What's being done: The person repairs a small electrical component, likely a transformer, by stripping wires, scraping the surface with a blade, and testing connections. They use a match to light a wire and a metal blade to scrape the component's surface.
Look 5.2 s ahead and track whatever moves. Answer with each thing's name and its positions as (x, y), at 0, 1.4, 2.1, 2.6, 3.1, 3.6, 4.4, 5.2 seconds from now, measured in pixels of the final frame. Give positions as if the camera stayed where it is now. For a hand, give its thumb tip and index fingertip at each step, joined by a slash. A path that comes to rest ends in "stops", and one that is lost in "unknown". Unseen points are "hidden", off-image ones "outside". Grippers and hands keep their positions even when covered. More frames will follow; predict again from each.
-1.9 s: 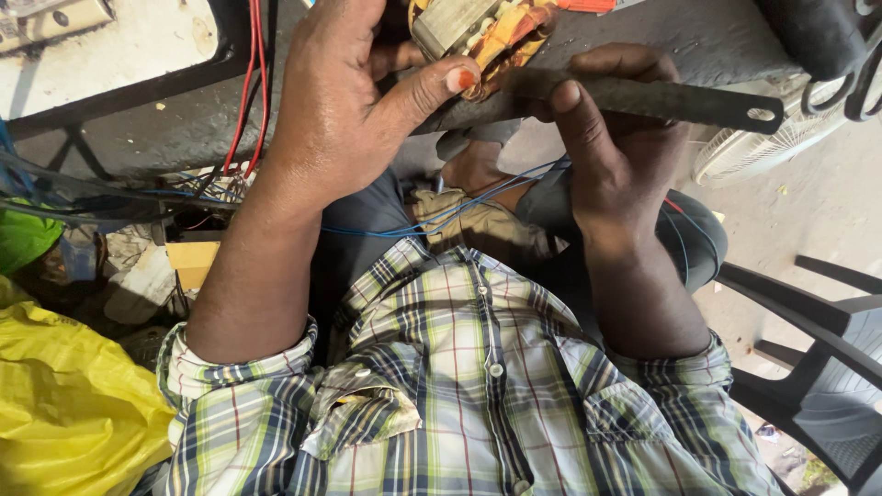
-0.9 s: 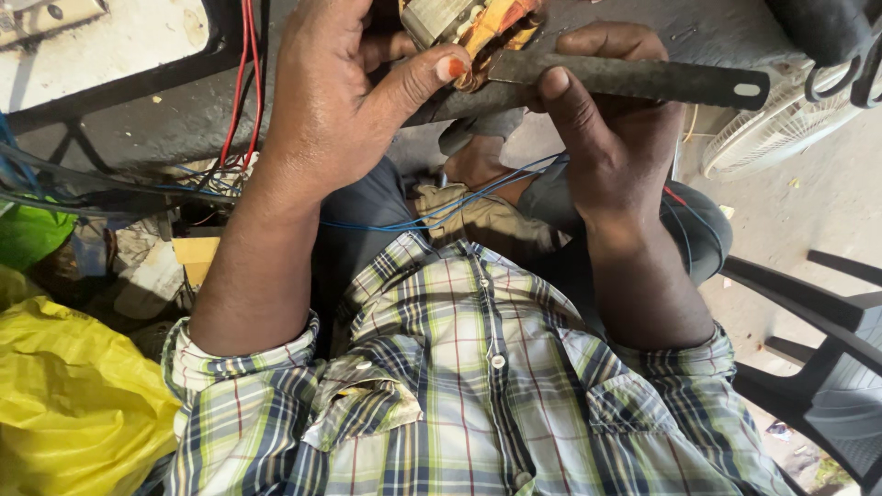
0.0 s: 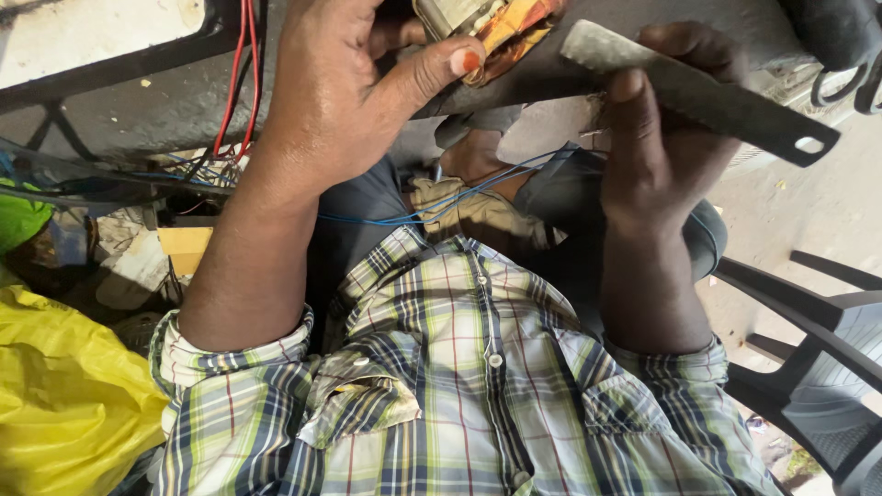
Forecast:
transformer-like core with copper windings: (482, 19) (448, 9) (434, 19) (437, 15) (439, 17) (432, 13) (436, 22) (435, 23)
flat metal hacksaw blade: (699, 92) (578, 143) (582, 114) (585, 105) (582, 111) (578, 111) stops
left hand: (465, 47)/(449, 1) (427, 51)/outside (424, 57)/outside (425, 53)/outside (426, 59)/outside (417, 58)/outside (423, 63)/outside (420, 66)/outside
right hand: (627, 78)/(663, 47) (527, 104)/(554, 79) (515, 91)/(533, 63) (511, 84)/(514, 70) (502, 85)/(501, 73) (500, 85)/(499, 73) (501, 91)/(499, 79) (496, 92)/(494, 85)

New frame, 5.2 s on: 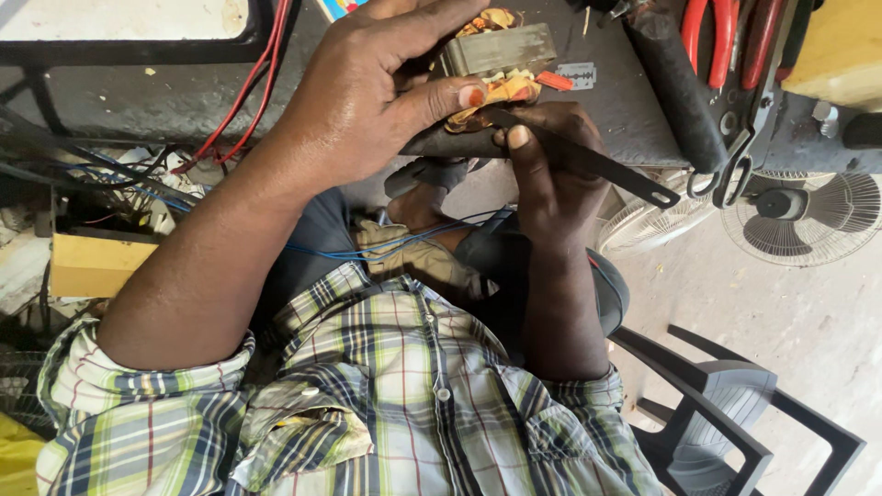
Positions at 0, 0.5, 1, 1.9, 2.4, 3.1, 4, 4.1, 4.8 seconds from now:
transformer-like core with copper windings: (499, 63) (499, 63) (500, 64) (503, 59) (508, 56) (526, 58) (532, 107) stops
flat metal hacksaw blade: (582, 156) (581, 157) (584, 155) (583, 154) (605, 149) (618, 182) (574, 233) (568, 233) (543, 239)
left hand: (475, 95)/(477, 6) (470, 97)/(472, 8) (473, 96)/(475, 9) (470, 90)/(475, 17) (477, 82)/(482, 9) (477, 83)/(494, 7) (467, 119)/(449, 53) (461, 170)/(455, 109) (513, 230)/(471, 108)
right hand: (520, 130)/(518, 125) (521, 132)/(521, 120) (520, 131)/(523, 120) (522, 129)/(527, 115) (546, 129)/(551, 116) (542, 170)/(551, 144) (525, 221)/(527, 210) (516, 223)/(523, 209) (493, 231)/(496, 209)

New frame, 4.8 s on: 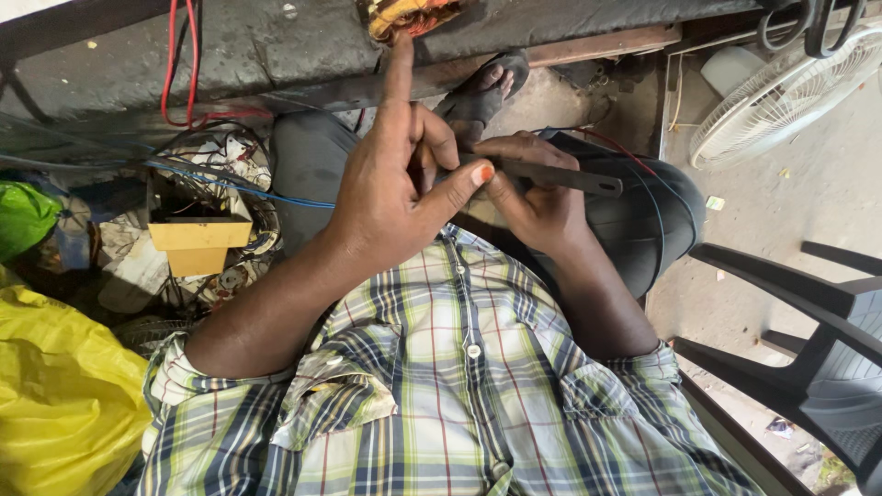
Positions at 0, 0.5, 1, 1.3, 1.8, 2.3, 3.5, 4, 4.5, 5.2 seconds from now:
flat metal hacksaw blade: (540, 172) (535, 174) (530, 173) (523, 172) (520, 173) (517, 172) (554, 162) (514, 158) (497, 149) (493, 148)
left hand: (481, 168)/(392, 39) (477, 164)/(391, 51) (474, 160)/(399, 50) (476, 162)/(393, 53) (489, 158)/(393, 42) (487, 160)/(398, 44) (465, 173)/(401, 55) (443, 162)/(410, 66) (442, 176)/(414, 86) (446, 177)/(417, 94)
right hand: (480, 173)/(482, 147) (476, 175)/(480, 153) (477, 173)/(478, 153) (475, 172)/(478, 150) (474, 174)/(477, 155) (474, 173)/(473, 155) (503, 155)/(512, 132) (471, 149)/(491, 112) (465, 131)/(479, 97) (458, 130)/(474, 94)

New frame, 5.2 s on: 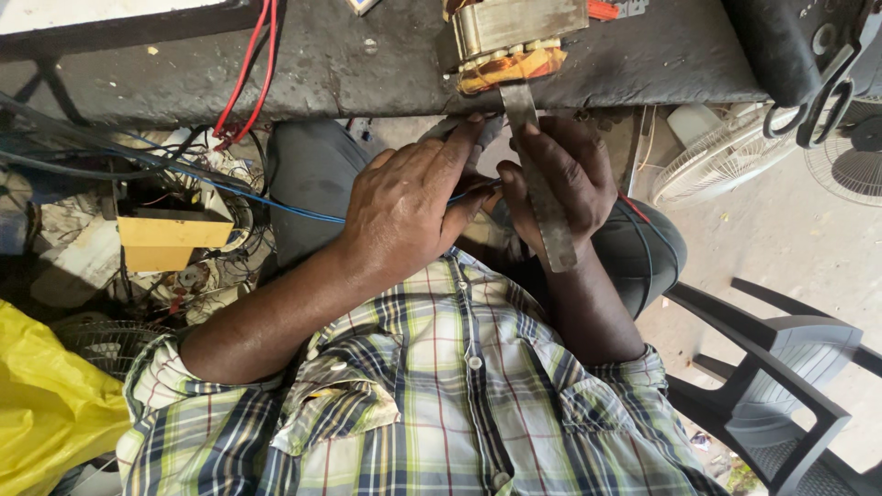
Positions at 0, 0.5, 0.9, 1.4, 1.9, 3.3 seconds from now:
flat metal hacksaw blade: (539, 178) (539, 176) (538, 174) (532, 171) (534, 170) (568, 212)
left hand: (484, 199)/(473, 118) (489, 199)/(473, 118) (487, 202)/(472, 121) (485, 207)/(471, 122) (488, 186)/(483, 100) (484, 170)/(481, 89)
right hand: (503, 156)/(529, 125) (502, 155)/(527, 127) (502, 154)/(528, 121) (494, 157)/(515, 128) (501, 171)/(527, 122) (530, 192)/(553, 162)

